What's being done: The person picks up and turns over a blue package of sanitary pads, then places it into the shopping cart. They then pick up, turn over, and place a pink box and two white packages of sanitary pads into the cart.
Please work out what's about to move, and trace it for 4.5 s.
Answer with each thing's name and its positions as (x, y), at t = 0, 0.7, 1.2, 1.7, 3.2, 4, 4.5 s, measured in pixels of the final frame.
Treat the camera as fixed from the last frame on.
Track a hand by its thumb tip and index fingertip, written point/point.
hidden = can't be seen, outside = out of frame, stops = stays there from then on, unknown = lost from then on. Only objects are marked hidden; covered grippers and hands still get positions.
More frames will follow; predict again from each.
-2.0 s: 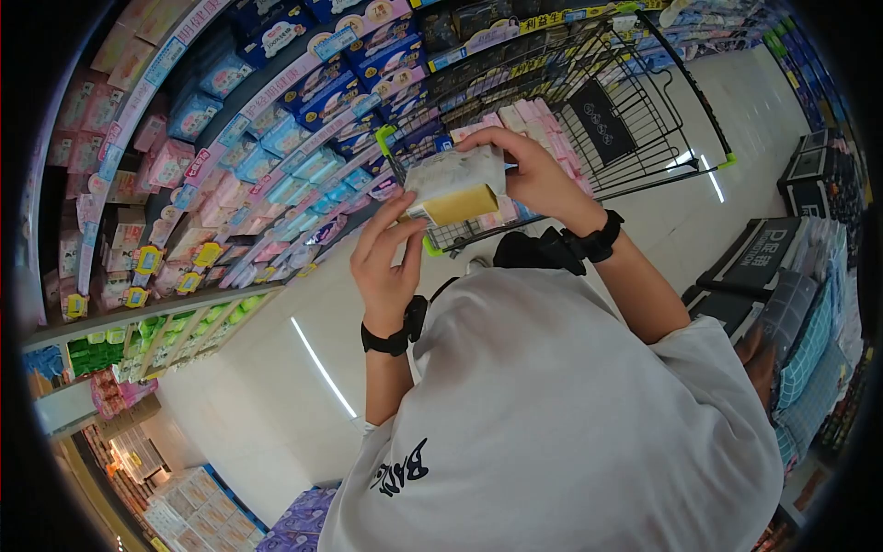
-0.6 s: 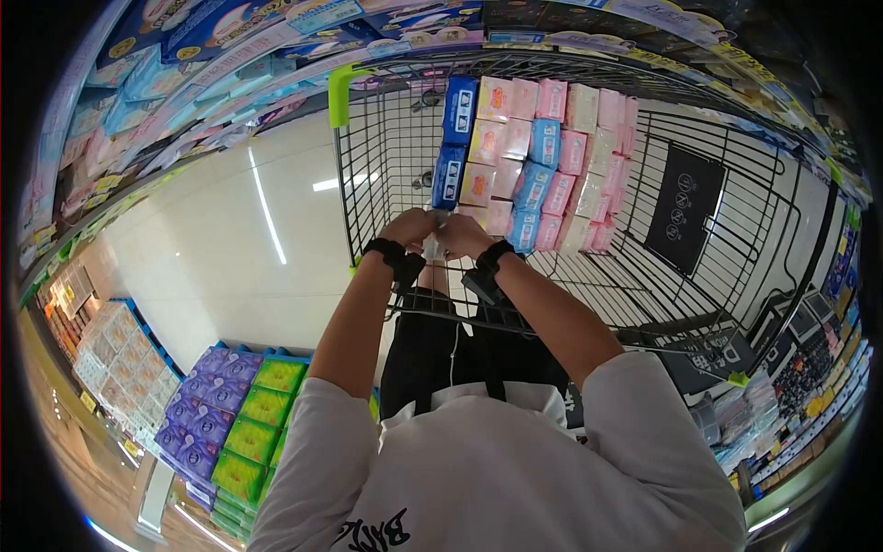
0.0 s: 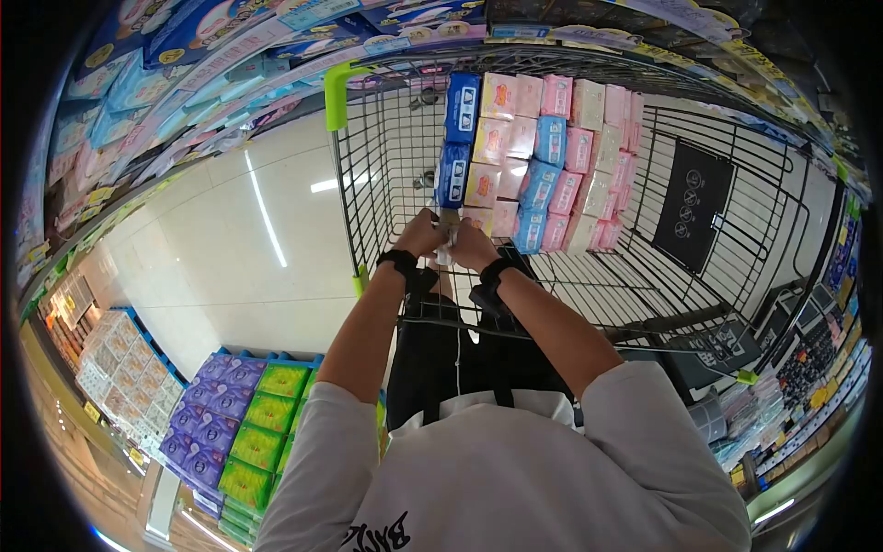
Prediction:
left hand: (447, 229)/(437, 219) (441, 213)/(435, 216) (307, 243)/(318, 228) unknown
right hand: (444, 246)/(461, 229) (461, 233)/(467, 231) (665, 346)/(660, 327) unknown

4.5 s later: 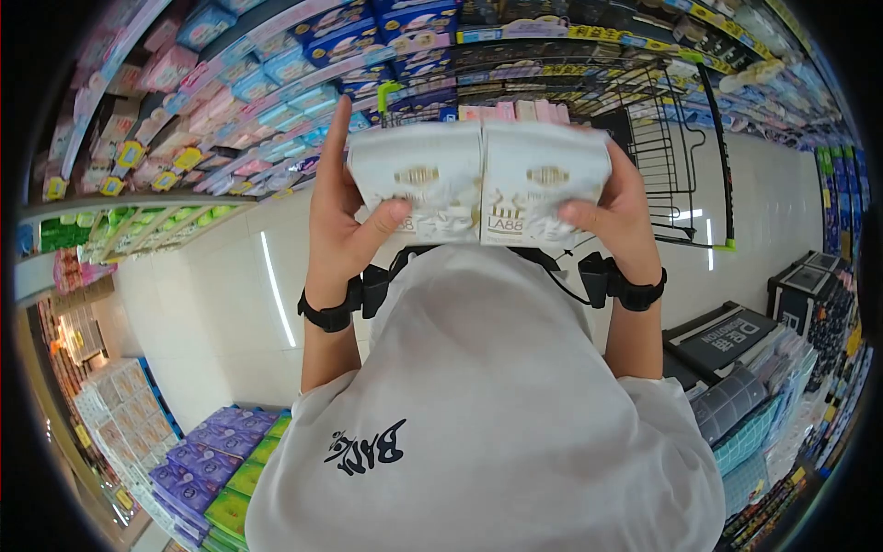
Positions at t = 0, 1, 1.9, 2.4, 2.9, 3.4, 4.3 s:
white and gold sanitary pad pack: (417, 184) (552, 161) (626, 161) (561, 140) (605, 181) (569, 127) (549, 136)
white and gold sanitary pad pack: (544, 185) (638, 167) (667, 172) (652, 152) (683, 200) (657, 154) (629, 146)
left hand: (413, 198)/(371, 113) (552, 128)/(536, 123) (675, 183)/(633, 95) (583, 146)/(561, 117) (628, 220)/(630, 147) (589, 138)/(575, 113) (545, 124)/(561, 126)
right hand: (556, 211)/(562, 133) (672, 134)/(646, 132) (707, 185)/(674, 117) (670, 179)/(661, 127) (699, 224)/(681, 159) (695, 164)/(666, 131) (661, 143)/(637, 135)

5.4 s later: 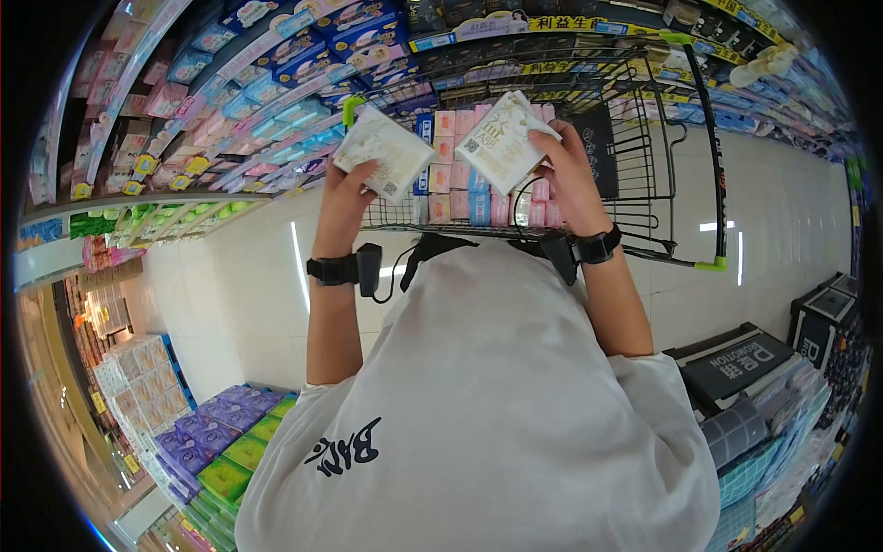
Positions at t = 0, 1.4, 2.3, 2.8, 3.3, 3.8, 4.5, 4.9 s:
white and gold sanitary pad pack: (382, 153) (407, 132) (409, 130) (410, 129) (405, 128) stops
white and gold sanitary pad pack: (508, 142) (409, 148) (407, 156) (408, 154) (403, 154) stops
left hand: (370, 162)/(360, 143) (403, 128)/(414, 125) (416, 134)/(409, 140) (411, 131)/(410, 139) (381, 104)/(393, 110) (366, 221)/(366, 214) outside outside
right hand: (538, 134)/(542, 128) (405, 159)/(417, 158) (414, 165)/(408, 166) (417, 163)/(408, 164) (417, 190)/(417, 188) (461, 219)/(467, 213) (452, 15)/(447, 6) outside

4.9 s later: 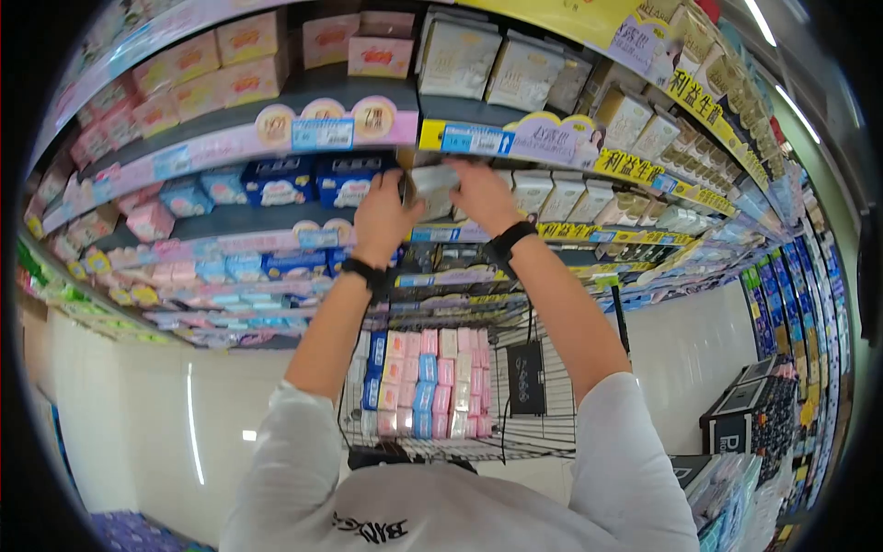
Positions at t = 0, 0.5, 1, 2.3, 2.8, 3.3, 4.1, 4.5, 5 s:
white and gold sanitary pad pack: (433, 189) (431, 187) (496, 350) (571, 442) (549, 445) (533, 445) (534, 436) (528, 421) (519, 420)
left hand: (419, 203)/(400, 176) (421, 209)/(403, 183) (470, 380)/(471, 357) (584, 503)/(593, 505) (578, 495)/(583, 496) (566, 497)/(548, 490) (521, 457)/(519, 436) (543, 467)/(538, 452) (534, 462)/(536, 459)
right hand: (456, 192)/(450, 164) (458, 191)/(454, 171) (555, 363)/(562, 345) (621, 427)/(621, 411) (597, 427)/(589, 418) (591, 427)/(581, 419) (620, 464)/(622, 456) (587, 408)/(574, 409) (575, 407)/(564, 411)

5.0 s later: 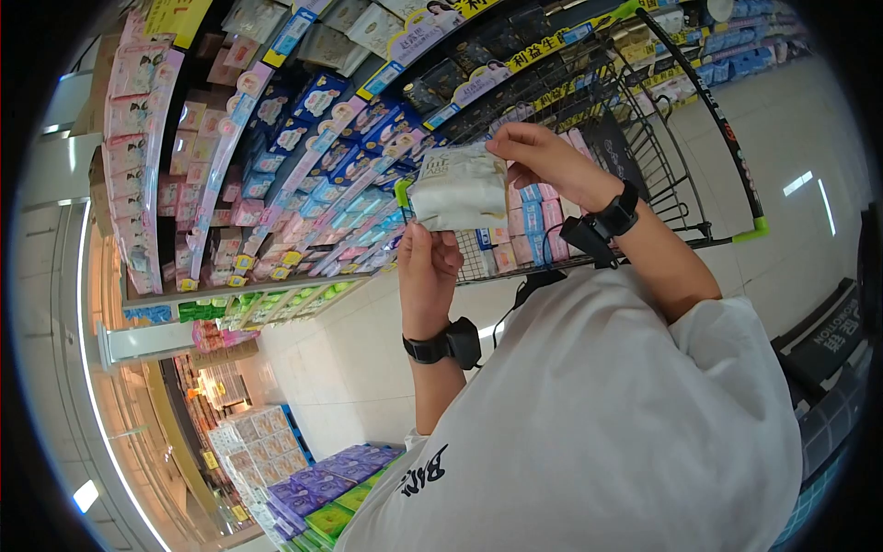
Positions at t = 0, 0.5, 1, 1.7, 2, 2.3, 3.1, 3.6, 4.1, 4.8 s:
white and gold sanitary pad pack: (459, 188) (467, 173) (468, 187) (478, 196) (466, 186) (450, 190) (437, 257) (459, 239) (468, 244) hidden
left hand: (408, 224)/(436, 224) (431, 219)/(440, 211) (455, 231)/(472, 227) (443, 232)/(475, 243) (428, 225)/(445, 219) (437, 231)/(408, 209) (426, 260)/(417, 256) (456, 237)/(457, 239) (469, 245)/(464, 243) (433, 215)/(438, 215)
right hand: (492, 144)/(493, 157) (506, 126)/(498, 130) (504, 133)/(497, 132) (505, 141)/(509, 148) (493, 153)/(495, 147) (490, 185)/(475, 156) (438, 260)/(443, 250) (457, 245)/(462, 244) (467, 244)/(474, 248) (510, 209)/(510, 211)

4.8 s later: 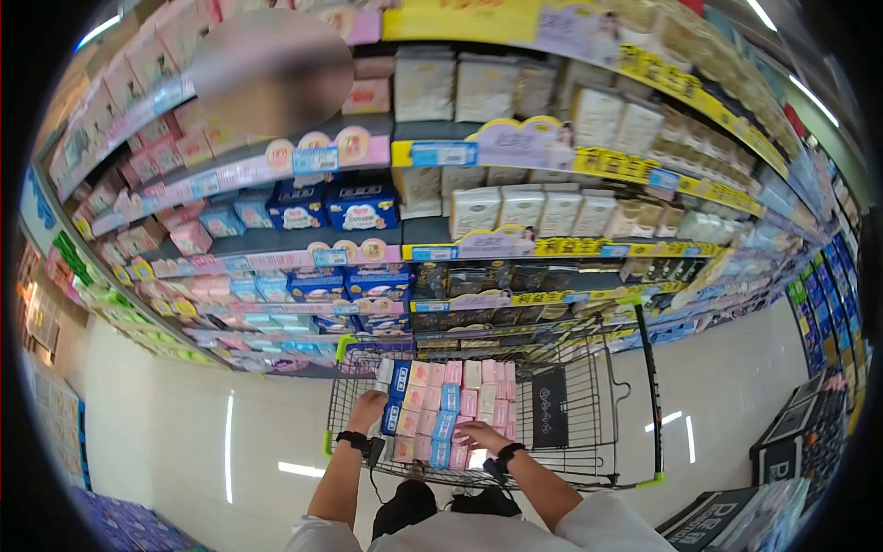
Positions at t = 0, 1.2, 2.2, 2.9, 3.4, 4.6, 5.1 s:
white and gold sanitary pad pack: (475, 213) (475, 210) (485, 494) (354, 510) (297, 455) (262, 455) (280, 448)
white and gold sanitary pad pack: (520, 210) (525, 215) (527, 426) (468, 451) (418, 438) (390, 430) (392, 422)
left hand: (384, 398)/(384, 398) (468, 226)/(449, 201) (484, 506)/(439, 466) (360, 514)/(337, 480) (301, 478)/(290, 428) (236, 440)/(246, 410) (254, 423)/(284, 432)
right hand: (460, 427)/(455, 426) (532, 215)/(522, 187) (553, 475)/(561, 400) (439, 517)/(439, 482) (368, 497)/(395, 418) (333, 450)/(343, 413) (356, 427)/(367, 402)

